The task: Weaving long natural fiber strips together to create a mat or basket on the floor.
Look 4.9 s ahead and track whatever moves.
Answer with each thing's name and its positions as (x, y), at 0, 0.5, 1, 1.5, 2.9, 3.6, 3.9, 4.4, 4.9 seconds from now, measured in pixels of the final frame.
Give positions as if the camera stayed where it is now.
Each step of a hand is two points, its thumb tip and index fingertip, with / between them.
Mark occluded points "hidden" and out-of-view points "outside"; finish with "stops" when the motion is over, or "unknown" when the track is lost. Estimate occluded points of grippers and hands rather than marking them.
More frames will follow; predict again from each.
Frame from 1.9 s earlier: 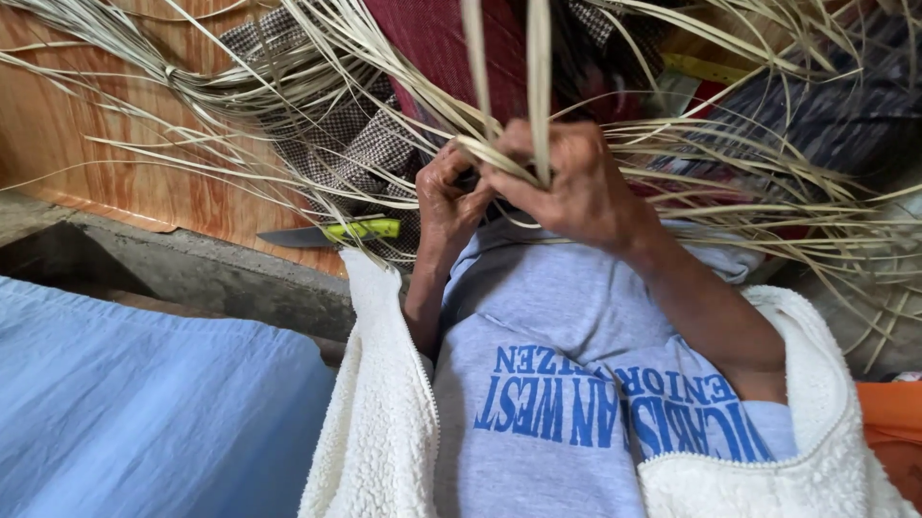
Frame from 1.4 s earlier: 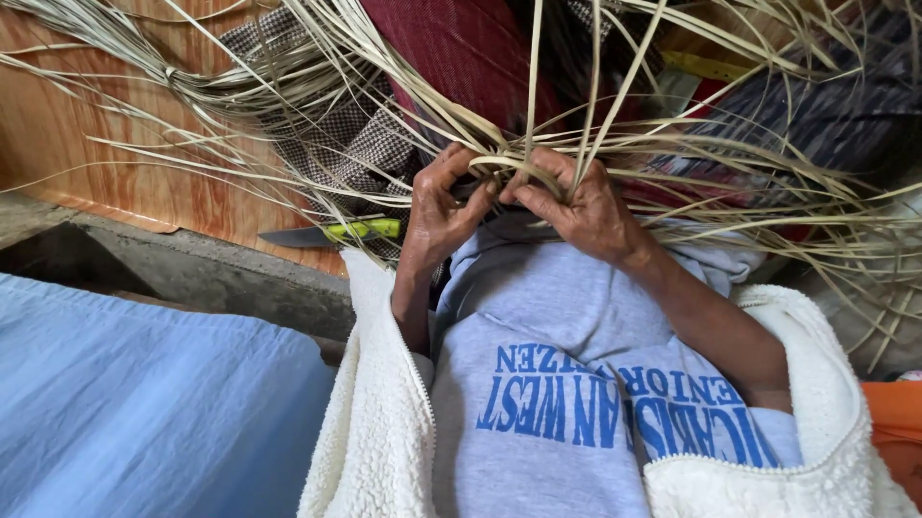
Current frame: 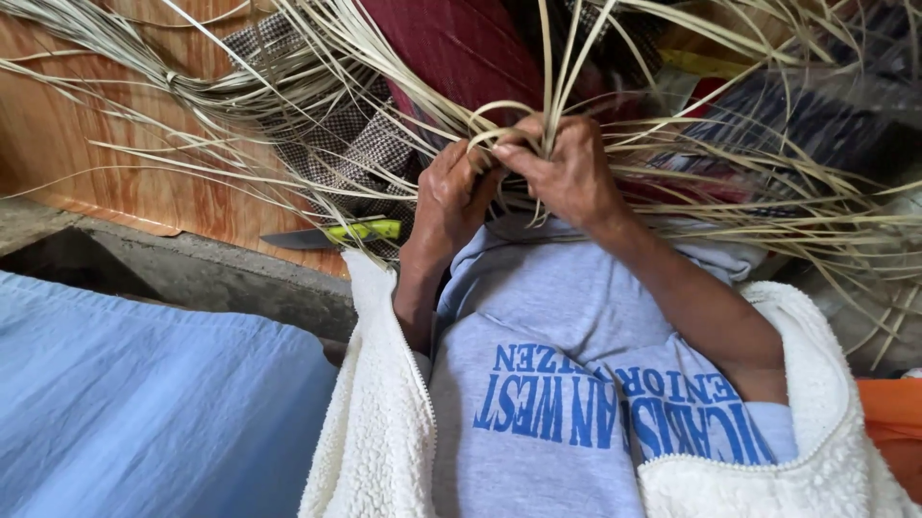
partly woven bunch of fiber strips: (504, 150) (513, 145) (518, 146) (517, 157) (505, 168) (509, 164) (513, 150) stops
single long fiber strip: hidden hidden hidden hidden hidden hidden hidden (663, 25) (710, 27)
left hand: (509, 161)/(500, 161) (501, 160)/(494, 168) (507, 147)/(502, 168) (508, 152)/(503, 162) outside outside outside (493, 81)/(463, 35) (570, 118)/(567, 74)
right hand: (512, 141)/(515, 142) (527, 145)/(546, 147) (532, 163)/(554, 166) (525, 182)/(536, 182) (563, 203)/(558, 185) (784, 246)/(796, 248) (750, 162)/(748, 147) (716, 89)/(713, 50) (777, 52)/(766, 46)

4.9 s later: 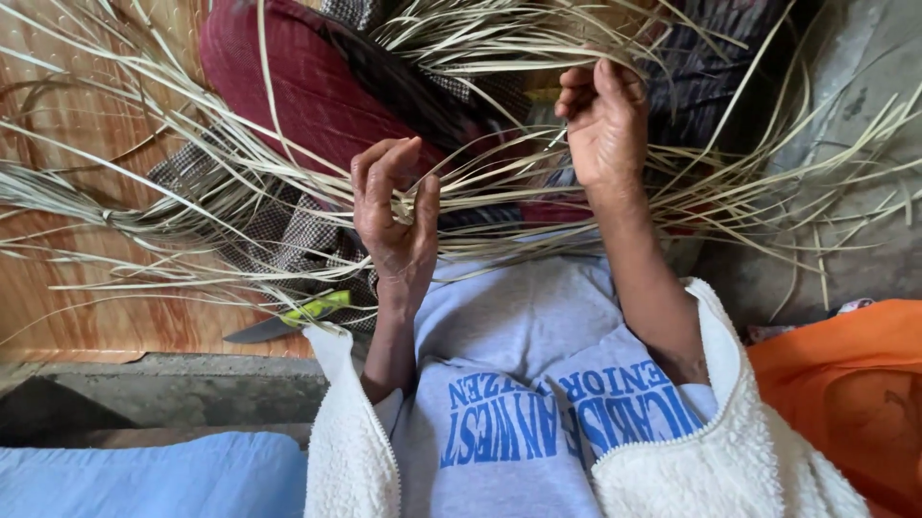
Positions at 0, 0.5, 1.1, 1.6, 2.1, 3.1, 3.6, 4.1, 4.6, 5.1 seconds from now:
partly woven bunch of fiber strips: (401, 201) (401, 201) (401, 201) (401, 201) (417, 223) (414, 223) (413, 218) (412, 206) stops
single long fiber strip: (540, 65) (548, 68) (555, 78) (609, 91) (790, 15) (622, 57) (614, 71) (708, 58) (663, 117) (529, 130)
left hand: (439, 173)/(419, 142) (445, 176)/(432, 147) (465, 184)/(459, 153) (481, 163)/(478, 115) (515, 139)/(510, 137) (519, 147)/(515, 128) (523, 142)/(515, 124) (531, 157)/(530, 112) (587, 173)/(591, 189) (375, 198)/(367, 196)
right hand: (602, 68)/(593, 66) (597, 70)/(576, 61) (536, 80)/(528, 51) (679, 57)/(636, 74) (887, 114)/(887, 113) (578, 106)/(574, 115) (558, 107)/(548, 115) (919, 150)/(879, 176) (884, 72)/(857, 56) (554, 114)/(553, 118)

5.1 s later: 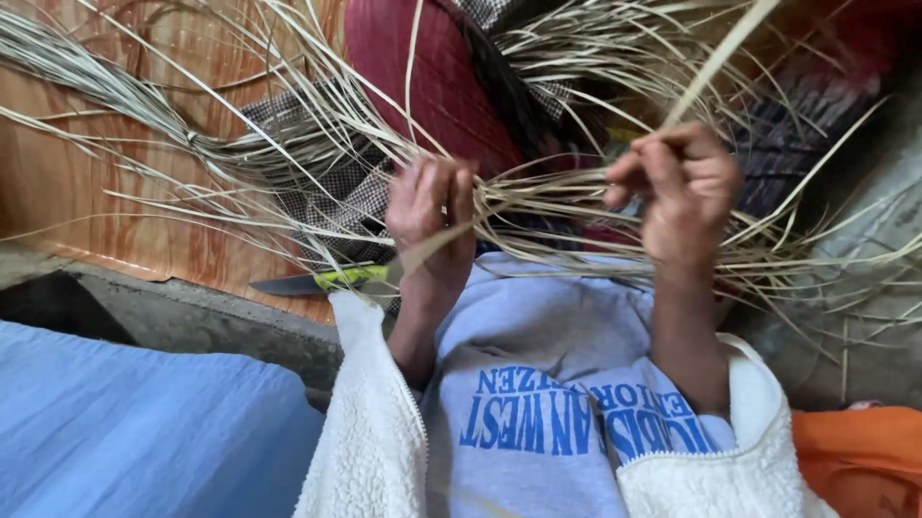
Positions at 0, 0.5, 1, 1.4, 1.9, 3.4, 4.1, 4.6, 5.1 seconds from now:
single long fiber strip: (634, 151) (508, 213) (462, 202) (465, 194) (479, 184) (489, 181) (494, 182) (460, 121) (442, 119)
left hand: (471, 173)/(464, 170) (539, 276)/(539, 173) (401, 172)/(444, 176) (294, 144)/(317, 135) (314, 130)/(328, 121) (324, 132)/(334, 126) (309, 131)/(316, 128) (298, 184)/(263, 162) (469, 223)/(469, 208)
right hand: (655, 146)/(653, 149) (525, 248)/(528, 252) (563, 246)/(570, 250) (630, 245)/(627, 240) (690, 248)/(675, 250) (760, 238)/(759, 246) (780, 218)/(768, 233) (529, 207)/(524, 215) (468, 220)/(473, 222)

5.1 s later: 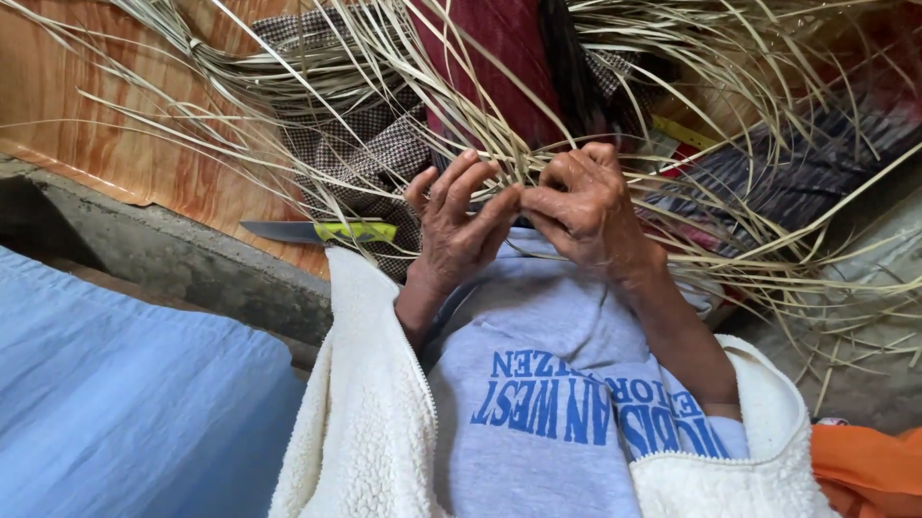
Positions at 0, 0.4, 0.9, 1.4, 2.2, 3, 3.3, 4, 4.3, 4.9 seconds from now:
single long fiber strip: (511, 79) (516, 77) (515, 78) (538, 153) hidden hidden hidden hidden hidden hidden
left hand: (516, 206)/(518, 188) (494, 168)/(463, 187) (500, 176)/(495, 182) (498, 176)/(490, 188) (505, 176)/(496, 190) (511, 164)/(503, 174) (509, 165)/(501, 176) (503, 171)/(501, 176) (504, 168)/(502, 176) (517, 170)/(514, 183)
right hand: (517, 202)/(523, 205) (519, 175)/(530, 171) (513, 174)/(523, 170) (550, 149)/(568, 146) (521, 219)/(538, 207) (524, 189)/(532, 181) (521, 193)/(534, 183) (533, 169)/(520, 162) (523, 165)/(518, 161) (507, 153)/(515, 155)

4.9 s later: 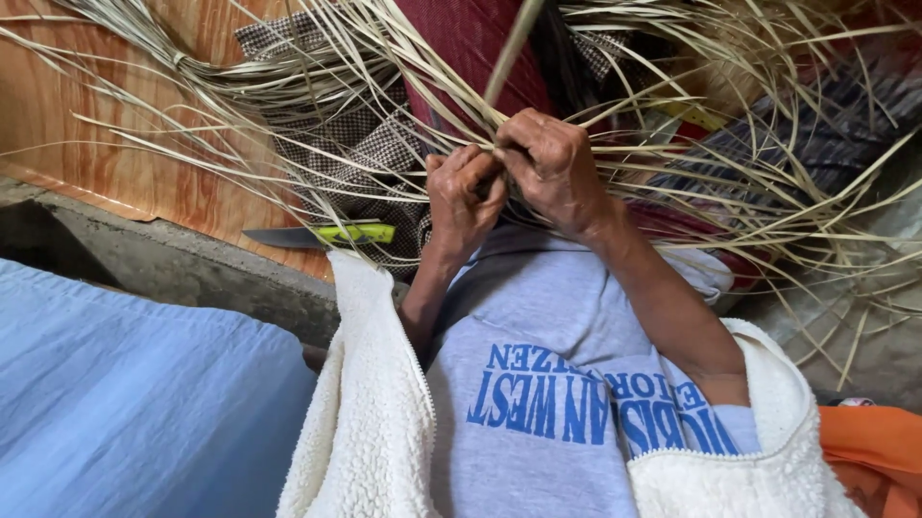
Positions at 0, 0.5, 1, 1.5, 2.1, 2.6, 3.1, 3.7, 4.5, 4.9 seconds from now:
partly woven bunch of fiber strips: (503, 150) (518, 151) (518, 153) (516, 157) (517, 158) (517, 160) (517, 163) (511, 158) (525, 160) (524, 162)
left hand: (505, 166)/(502, 179) (506, 170)/(503, 171) (508, 170)/(505, 175) (510, 167)/(505, 169) (505, 161)/(504, 166) (511, 168)/(506, 173) (519, 183)/(499, 181) (505, 183)/(508, 176) (513, 167)/(513, 173) (516, 164)/(512, 172)
right hand: (493, 149)/(501, 151) (506, 212)/(520, 212) (507, 218)/(511, 210) (520, 196)/(529, 187) (519, 190)/(519, 185) (519, 201)/(519, 203) (534, 227)/(522, 202) (501, 150)/(504, 143) (543, 212)/(539, 207) (541, 202)/(533, 207)

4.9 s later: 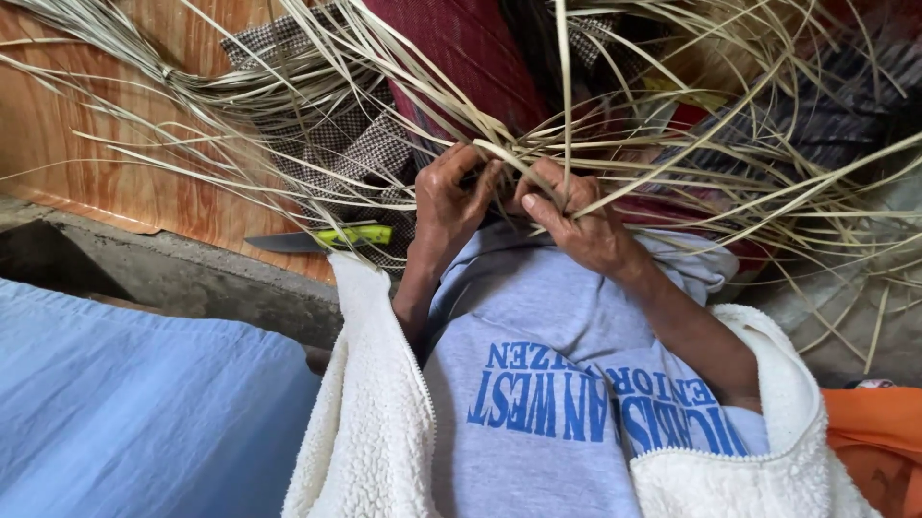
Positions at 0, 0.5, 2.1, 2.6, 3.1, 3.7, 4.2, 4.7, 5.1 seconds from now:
partly woven bunch of fiber strips: (509, 155) (507, 155) (501, 160) (508, 166) (504, 183) (501, 172) (496, 163) stops
left hand: (500, 158)/(497, 166) (499, 158)/(499, 158) (503, 172)/(499, 164) (508, 164)/(507, 153) outside (494, 172)/(485, 187) (488, 161)/(480, 183) (484, 167)/(471, 192) (481, 162)/(474, 190)
right hand: (527, 195)/(521, 200) (513, 185)/(518, 183) (627, 331)/(662, 270) (581, 252)/(572, 214) (513, 225)/(534, 237) (522, 227)/(528, 232) (782, 330)/(807, 257) (671, 100)/(673, 44) (759, 170)/(771, 197)

